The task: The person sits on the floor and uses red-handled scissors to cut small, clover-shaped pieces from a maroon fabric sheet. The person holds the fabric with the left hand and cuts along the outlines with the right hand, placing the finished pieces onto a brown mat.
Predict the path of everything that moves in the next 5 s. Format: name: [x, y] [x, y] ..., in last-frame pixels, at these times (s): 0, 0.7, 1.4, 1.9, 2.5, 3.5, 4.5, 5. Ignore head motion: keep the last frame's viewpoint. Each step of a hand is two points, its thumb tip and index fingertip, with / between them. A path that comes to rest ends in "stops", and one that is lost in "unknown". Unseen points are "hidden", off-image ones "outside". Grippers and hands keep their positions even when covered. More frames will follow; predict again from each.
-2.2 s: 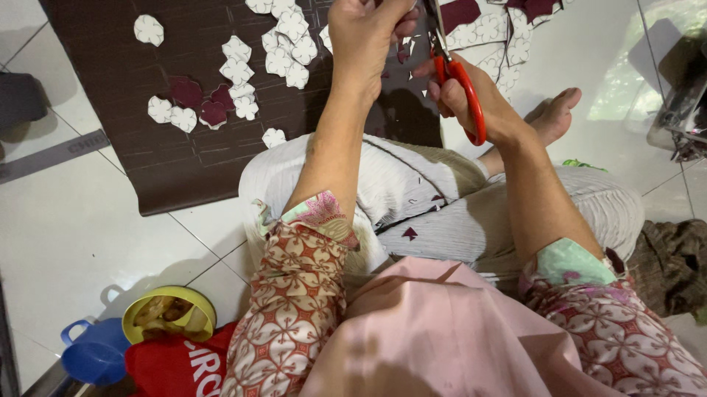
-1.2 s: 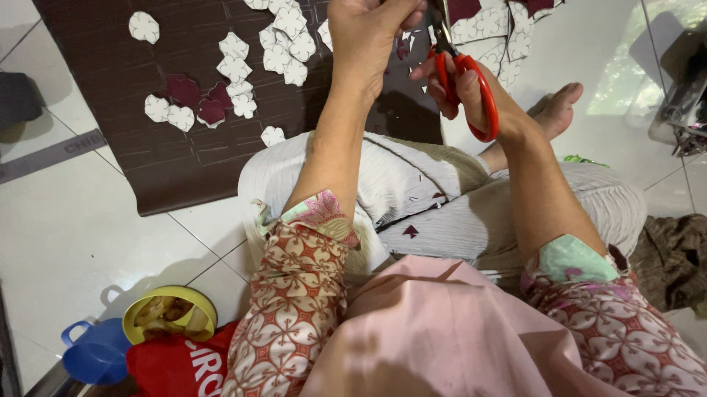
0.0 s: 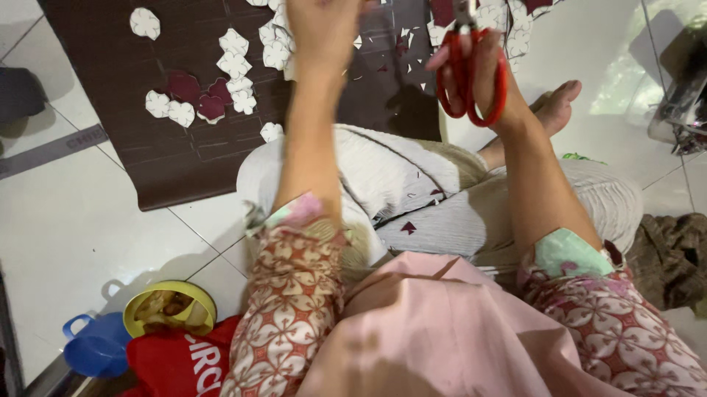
red-handled scissors: [468, 42] [510, 9] [489, 13] [513, 9] [511, 17] [447, 60] [453, 61] [453, 62]
small white-backed clover piece: hidden [332, 25] [419, 42] [434, 28] [424, 15] hidden hidden hidden
left hand: outside [332, 23]/outside [417, 53]/outside [438, 43]/[438, 34] [436, 11]/[434, 5] outside outside outside
right hand: [503, 35]/[438, 75] outside/[466, 30] [440, 44]/[451, 20] [454, 32]/[469, 7] [457, 36]/[470, 22] [445, 73]/[420, 71] [483, 73]/[431, 89] [479, 69]/[416, 80]

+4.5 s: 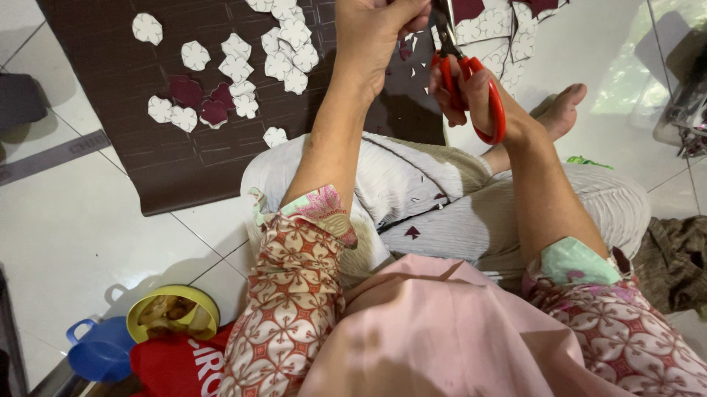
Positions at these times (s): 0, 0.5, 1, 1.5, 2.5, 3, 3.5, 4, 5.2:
red-handled scissors: [456, 64] [456, 66] [452, 67] [453, 67] [513, 26] [510, 25] [511, 17] [521, 14] [547, 10]
small white-backed clover piece: hidden hidden outside outside outside [451, 52] [443, 39] outside [242, 4]
left hand: outside outside outside outside outside [437, 39]/[446, 31] [435, 27]/[441, 22] outside [409, 35]/outside
right hand: [487, 77]/[434, 91] [482, 72]/[419, 83] [476, 76]/[423, 92] [479, 76]/[433, 99] outside/[464, 25] [459, 41]/[470, 25] [461, 39]/[473, 19] [475, 23]/[481, 16] [507, 8]/[504, 4]

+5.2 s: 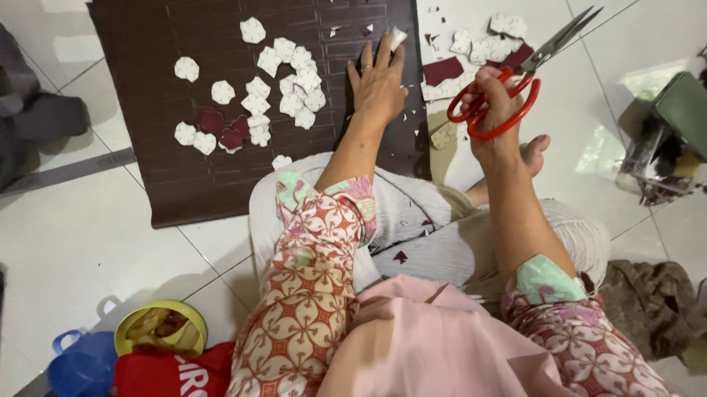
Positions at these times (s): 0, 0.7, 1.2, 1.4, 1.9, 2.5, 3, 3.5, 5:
red-handled scissors: [517, 79] [503, 71] [506, 69] [502, 68] [497, 70] [490, 74] [491, 78] [502, 77] [461, 101]
small white-backed clover piece: [397, 39] [427, 62] [452, 81] [446, 83] [440, 86] [429, 83] [432, 82] [406, 58] [407, 52]
left hand: [405, 91]/[403, 46] [444, 91]/[451, 96] [452, 89]/[447, 73] [451, 86]/[448, 75] [446, 94]/[436, 85] [436, 90]/[428, 86] [436, 88]/[431, 86] [415, 63]/[411, 60] [414, 53]/[419, 39]
right hand: [485, 76]/[483, 72] [471, 68]/[468, 76] [463, 83]/[475, 66] [459, 84]/[472, 66] [453, 85]/[465, 69] [445, 92]/[455, 77] [449, 94]/[460, 82] [461, 86]/[469, 78] [454, 91]/[432, 110]

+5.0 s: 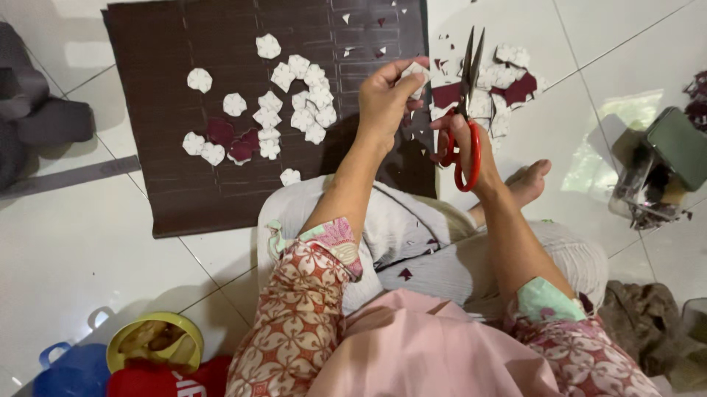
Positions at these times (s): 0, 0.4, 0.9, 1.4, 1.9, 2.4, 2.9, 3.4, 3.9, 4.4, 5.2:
red-handled scissors: [463, 124] [445, 132] [445, 133] [448, 133] [449, 134] [453, 134] [469, 120] [494, 109] [457, 124] [449, 130] [450, 133]
small white-backed clover piece: [415, 76] [416, 76] [420, 78] [423, 78] [426, 79] [423, 77] [416, 75] [446, 108] [424, 82] stops
left hand: [420, 76]/[425, 63] [425, 78]/[427, 63] [431, 82]/[423, 65] [436, 82]/[425, 65] [439, 83]/[426, 66] [433, 81]/[423, 62] [427, 79]/[428, 74] [450, 113]/[448, 101] [429, 84]/[427, 82] [432, 81]/[430, 80] [431, 78]/[430, 85]
right hand: [457, 114]/[434, 131] [438, 131]/[425, 141] [441, 134]/[421, 142] [447, 138]/[421, 146] [451, 137]/[423, 145] [467, 138]/[437, 154] [452, 123]/[440, 130] [464, 117]/[464, 117] [459, 121]/[431, 127] [452, 137]/[426, 137] [468, 139]/[422, 146]

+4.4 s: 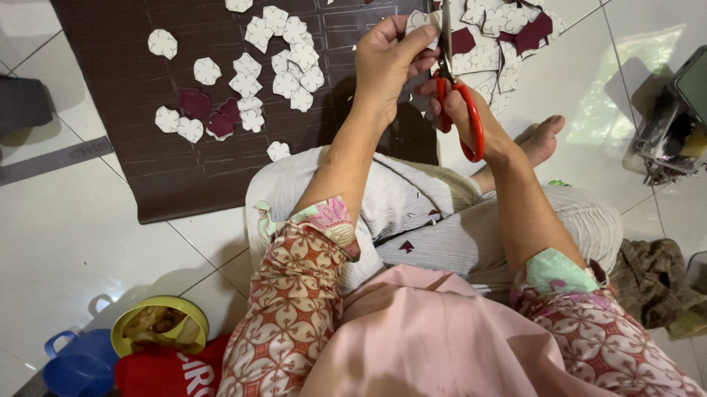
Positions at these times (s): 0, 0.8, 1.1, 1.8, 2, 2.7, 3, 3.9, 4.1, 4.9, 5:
red-handled scissors: [450, 86] [451, 89] [452, 88] [461, 89] [462, 86] [676, 48] outside [651, 86] [646, 78] [498, 42] [497, 42]
small white-backed clover piece: [422, 28] [421, 31] [419, 30] [414, 29] [408, 27] [374, 14] [345, 28] [272, 63] stops
maroon fabric strip with white backing: [461, 42] [461, 42] [461, 42] [461, 42] [461, 42] [461, 42] [461, 42] [484, 46] [481, 55] [469, 99] [463, 93]
left hand: [430, 28]/[427, 27] [428, 24]/[428, 33] [427, 23]/[427, 33] [422, 22]/[421, 34] [415, 20]/[415, 28] [375, 24]/[372, 2] [279, 53]/[280, 44] [427, 45]/[433, 31] [427, 47]/[431, 43] [420, 77]/[419, 81] [415, 75]/[415, 76]
right hand: [453, 94]/[424, 95] [472, 95]/[420, 106] [473, 99]/[424, 111] [483, 97]/[453, 121] [479, 86]/[447, 114] outside/[657, 55] outside [693, 74]/[685, 58] [690, 57]/[675, 45] [456, 60]/[463, 54] [457, 61]/[463, 53]

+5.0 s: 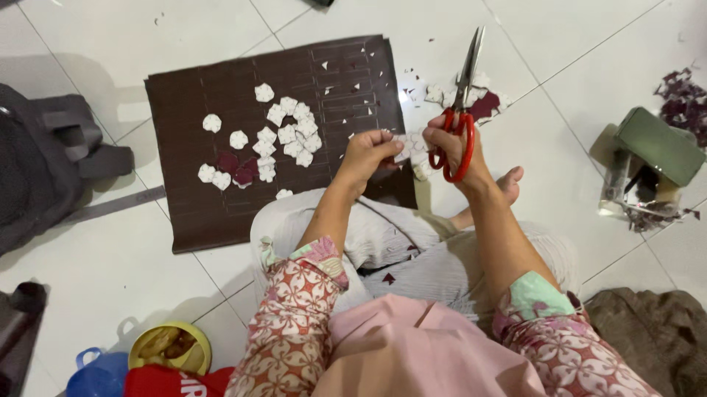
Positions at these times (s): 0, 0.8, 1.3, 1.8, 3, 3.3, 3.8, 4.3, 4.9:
red-handled scissors: [458, 117] [463, 122] [463, 123] [464, 123] [420, 150] [418, 152] [420, 152] [422, 154] [426, 154]
maroon fabric strip with white backing: [411, 146] [409, 133] [400, 133] [392, 117] [355, 115] [356, 119] stops
left hand: [400, 144]/[401, 145] [409, 141]/[409, 133] [415, 144]/[412, 139] [394, 120]/[396, 115] [394, 109]/[391, 112] [395, 113]/[391, 118] [396, 115]/[389, 122] [399, 117]/[393, 119] [397, 119]/[389, 124]
right hand: [430, 132]/[434, 126] [433, 137]/[439, 127] [431, 138]/[437, 128] [437, 129]/[439, 129] [430, 163]/[403, 162] [429, 161]/[403, 163] [433, 162]/[403, 167] [432, 165]/[405, 170] [450, 163]/[409, 170]

